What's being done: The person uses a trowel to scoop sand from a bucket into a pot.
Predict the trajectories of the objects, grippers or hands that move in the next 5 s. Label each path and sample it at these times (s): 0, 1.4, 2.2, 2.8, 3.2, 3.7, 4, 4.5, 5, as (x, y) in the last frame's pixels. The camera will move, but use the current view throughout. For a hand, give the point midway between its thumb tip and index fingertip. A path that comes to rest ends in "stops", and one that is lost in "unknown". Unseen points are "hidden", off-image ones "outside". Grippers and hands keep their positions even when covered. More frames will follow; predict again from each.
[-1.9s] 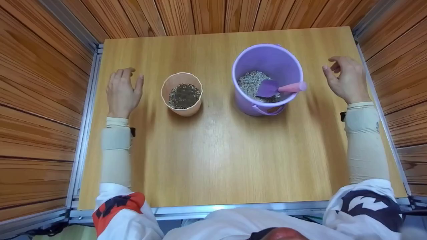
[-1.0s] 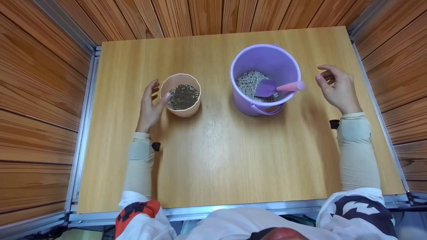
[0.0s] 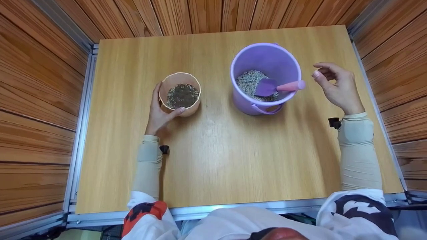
purple trowel with pink handle: (274, 87) (274, 87) (274, 85) (283, 79) (283, 79) (285, 80) (286, 76) (284, 69) (279, 72)
right hand: (316, 71) (287, 88) (289, 86) (302, 79) (305, 84) (310, 83) (308, 82) (306, 77) (302, 77)

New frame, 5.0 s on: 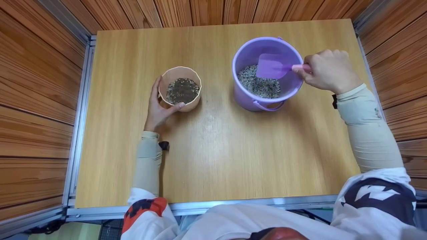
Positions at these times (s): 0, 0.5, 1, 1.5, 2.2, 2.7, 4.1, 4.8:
purple trowel with pink handle: (282, 67) (275, 74) (270, 80) (267, 82) (263, 84) (261, 83) (273, 70) (276, 64)
right hand: (306, 73) (294, 74) (285, 79) (282, 81) (276, 84) (276, 85) (291, 73) (295, 68)

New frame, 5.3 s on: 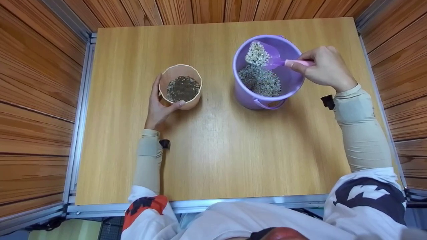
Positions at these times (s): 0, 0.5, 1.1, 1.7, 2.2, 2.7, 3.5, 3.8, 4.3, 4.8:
purple trowel with pink handle: (276, 60) (274, 57) (252, 62) (227, 67) (213, 67) (205, 73) (200, 77) (199, 78) (198, 79) (196, 75)
right hand: (295, 66) (292, 64) (271, 70) (246, 73) (234, 74) (222, 78) (216, 83) (216, 84) (215, 86) (213, 79)

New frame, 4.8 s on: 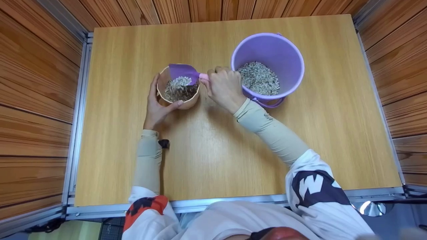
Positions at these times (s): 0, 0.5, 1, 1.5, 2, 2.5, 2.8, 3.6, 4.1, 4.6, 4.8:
purple trowel with pink handle: (192, 75) (192, 73) (197, 66) (220, 62) (251, 58) (282, 57) (284, 62) (279, 70) (272, 75) (270, 76) (266, 79)
right hand: (209, 79) (209, 74) (218, 76) (240, 71) (269, 69) (298, 62) (300, 64) (296, 71) (286, 75) (283, 77) (280, 79)

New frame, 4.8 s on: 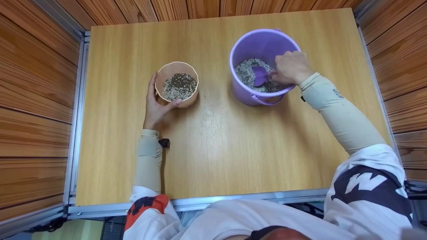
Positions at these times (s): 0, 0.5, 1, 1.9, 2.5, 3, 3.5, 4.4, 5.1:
purple trowel with pink handle: (266, 76) (263, 76) (260, 76) (263, 71) (273, 66) (277, 62) (278, 59) (255, 63) (232, 68)
right hand: (280, 76) (278, 77) (275, 80) (281, 77) (292, 75) (296, 73) (299, 69) (276, 74) (253, 77)

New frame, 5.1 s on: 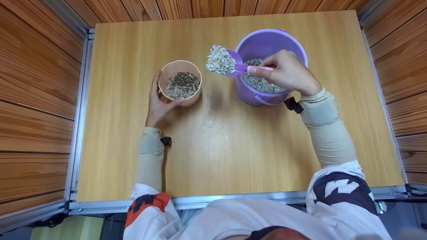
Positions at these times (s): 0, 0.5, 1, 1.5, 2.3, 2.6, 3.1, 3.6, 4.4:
purple trowel with pink handle: (236, 66) (217, 72) (206, 73) (202, 74) (200, 75) (198, 76) (196, 75) (195, 76) (196, 71)
right hand: (257, 76) (237, 81) (228, 81) (219, 81) (216, 80) (215, 81) (213, 79) (213, 77) (215, 74)

